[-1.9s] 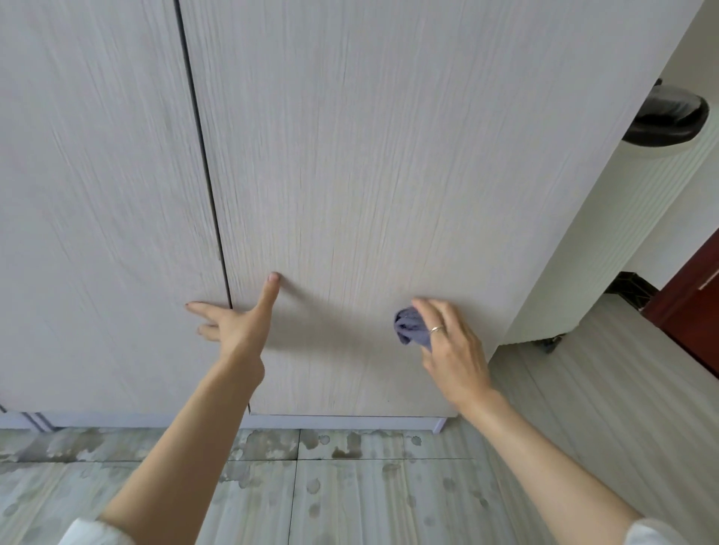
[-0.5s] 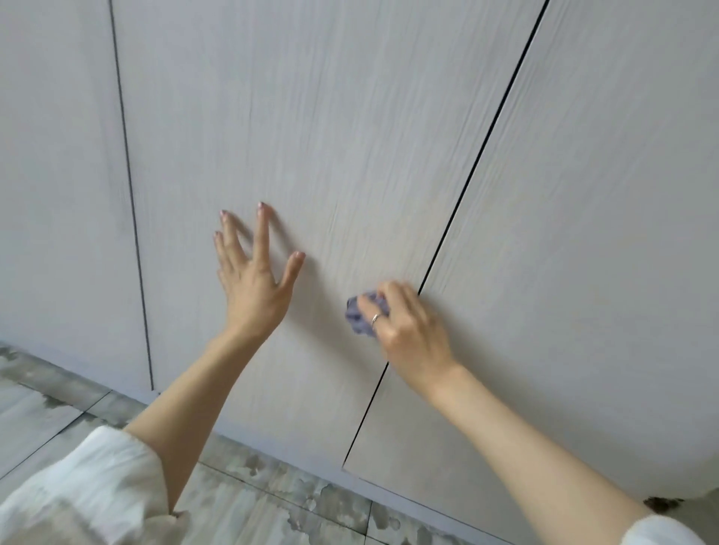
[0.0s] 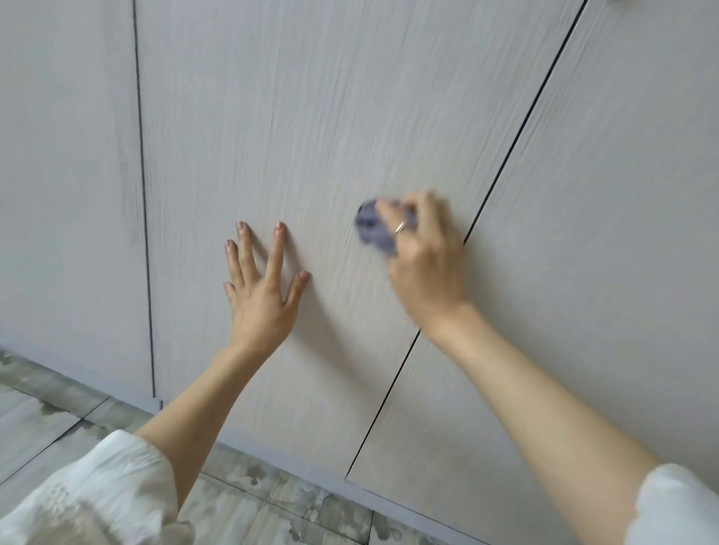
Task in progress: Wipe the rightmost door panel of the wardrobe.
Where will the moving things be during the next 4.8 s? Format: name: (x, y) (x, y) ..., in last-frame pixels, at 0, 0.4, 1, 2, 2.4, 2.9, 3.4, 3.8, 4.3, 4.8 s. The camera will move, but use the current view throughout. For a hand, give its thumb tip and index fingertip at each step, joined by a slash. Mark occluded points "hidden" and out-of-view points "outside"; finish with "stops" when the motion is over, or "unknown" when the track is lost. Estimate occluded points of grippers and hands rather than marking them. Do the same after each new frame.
purple-gray rag: (379, 225) (328, 296) (357, 350) (404, 421) (432, 397) (398, 428) (476, 462) (538, 450) (511, 466) (552, 503)
left hand: (307, 270)/(273, 221) (300, 296)/(276, 249) (305, 321)/(270, 281) (322, 350)/(292, 325) (336, 353)/(303, 332) (354, 360)/(318, 341) (356, 363)/(317, 346) (354, 365)/(316, 349) stops
right hand: (396, 227)/(388, 203) (345, 284)/(331, 273) (365, 331)/(362, 330) (402, 403)/(403, 402) (447, 383)/(430, 372) (401, 415)/(395, 409) (489, 486)/(486, 449) (542, 435)/(563, 448) (510, 451)/(519, 451) (546, 487)/(558, 492)

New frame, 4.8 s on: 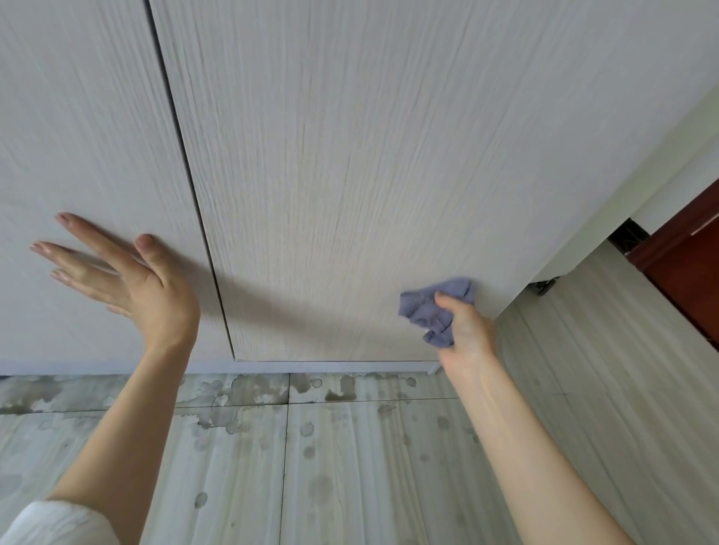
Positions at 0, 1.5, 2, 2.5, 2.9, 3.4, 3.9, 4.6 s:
purple-gray rag: (436, 309) (462, 339) (431, 339) (398, 356) (390, 333) (340, 348) (312, 347) (263, 360)
left hand: (133, 232)/(65, 224) (168, 261)/(112, 258) (170, 263)/(114, 258) (171, 261)/(116, 256) (169, 261)/(115, 257) (172, 260)/(116, 256) (175, 257)/(114, 253) (184, 261)/(117, 253)
right hand: (430, 296)/(440, 297) (461, 339)/(463, 336) (426, 345)/(422, 336) (399, 360)/(400, 351) (382, 334)/(377, 323) (338, 352)/(342, 343) (305, 340)/(312, 337) (261, 359)/(268, 355)

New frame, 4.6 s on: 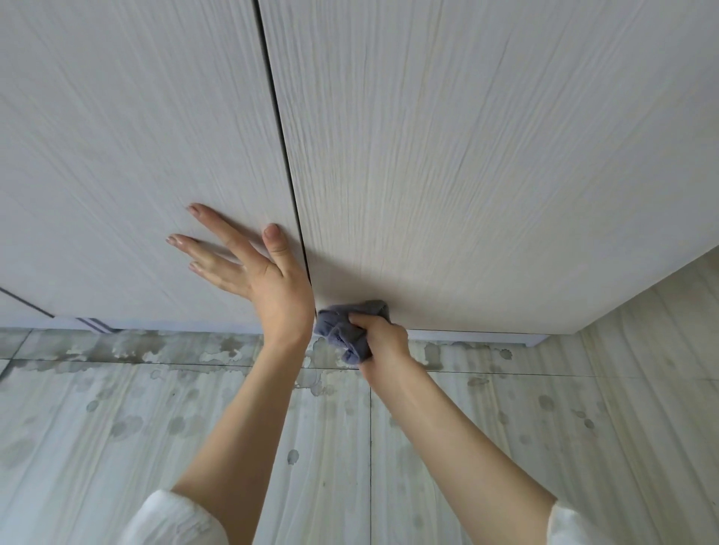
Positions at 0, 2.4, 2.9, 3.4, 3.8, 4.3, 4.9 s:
purple-gray rag: (348, 327) hidden (424, 406) (388, 408) (392, 385) (476, 356) (576, 337)
left hand: (268, 218)/(198, 210) (273, 242)/(211, 234) (389, 353)/(372, 333) (367, 383)/(356, 384) (373, 403)/(392, 379) (372, 328)/(352, 334) (375, 268)/(358, 303)

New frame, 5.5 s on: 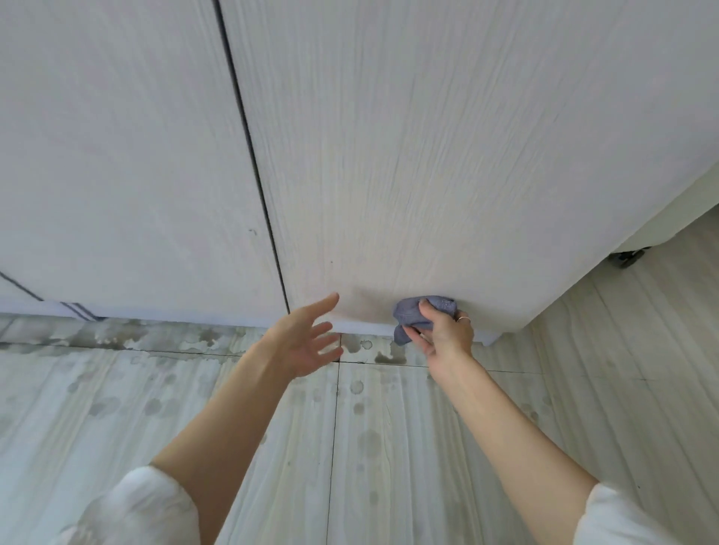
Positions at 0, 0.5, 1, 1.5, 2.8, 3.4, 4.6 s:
purple-gray rag: (420, 315) (295, 265) (275, 297) (160, 208) outside (115, 276) (117, 300)
left hand: (344, 300)/(332, 312) (149, 238)/(148, 272) (112, 212)/(126, 265) (109, 212)/(124, 259) outside/(50, 229) (35, 249)/(78, 255) outside
right hand: (417, 302)/(430, 305) (288, 251)/(306, 251) (263, 288)/(280, 288) (157, 194)/(169, 197) outside (109, 273)/(131, 273) (112, 295)/(132, 290)

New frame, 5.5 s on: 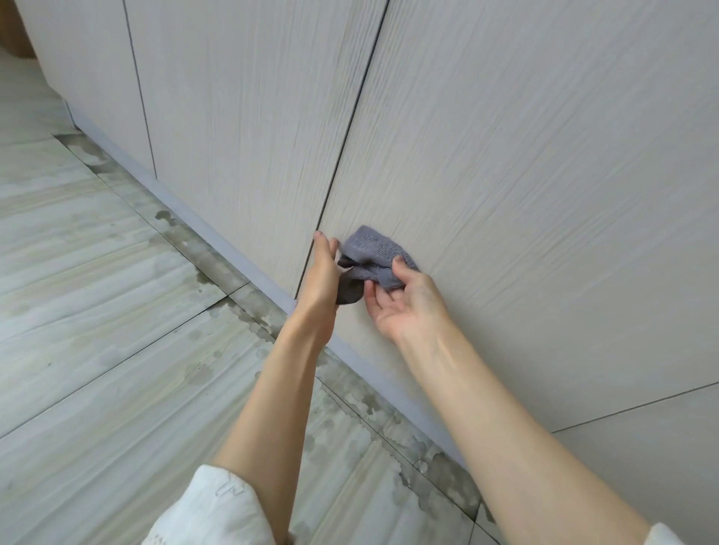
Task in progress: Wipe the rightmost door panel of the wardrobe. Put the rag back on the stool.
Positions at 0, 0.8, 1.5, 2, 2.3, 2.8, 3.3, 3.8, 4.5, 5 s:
purple-gray rag: (371, 261) (521, 356) (368, 323) (342, 237) (459, 314) (527, 272) (584, 345) (630, 351) hidden hidden
left hand: (322, 233)/(348, 236) (445, 318)/(456, 340) (379, 320)/(369, 316) (344, 249)/(327, 232) (463, 332)/(474, 315) (503, 304)/(525, 265) (567, 346)/(580, 319) (606, 344)/(613, 319) unknown
right hand: (381, 257)/(382, 261) (540, 350)/(548, 355) (563, 358)/(538, 314) (557, 339)/(548, 270) (567, 332)/(556, 270) (684, 374)/(634, 326) outside outside unknown

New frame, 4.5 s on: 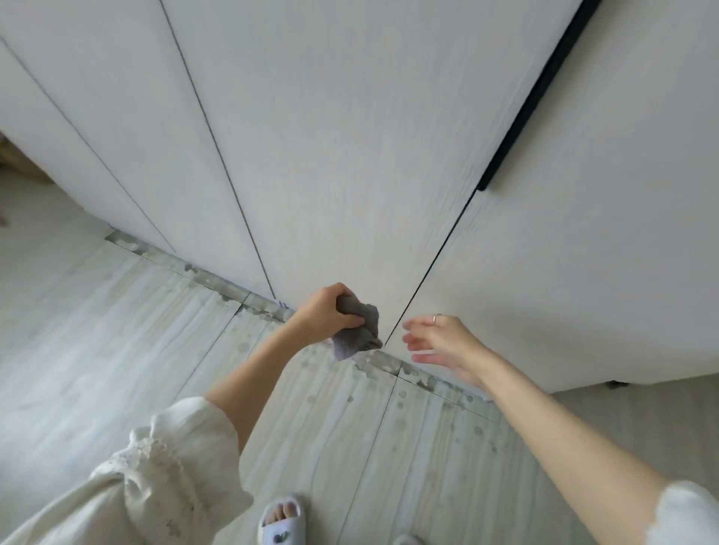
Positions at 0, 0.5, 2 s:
purple-gray rag: (356, 327) outside outside
left hand: (359, 321)/(356, 306) outside outside
right hand: (405, 327)/(400, 330) outside outside

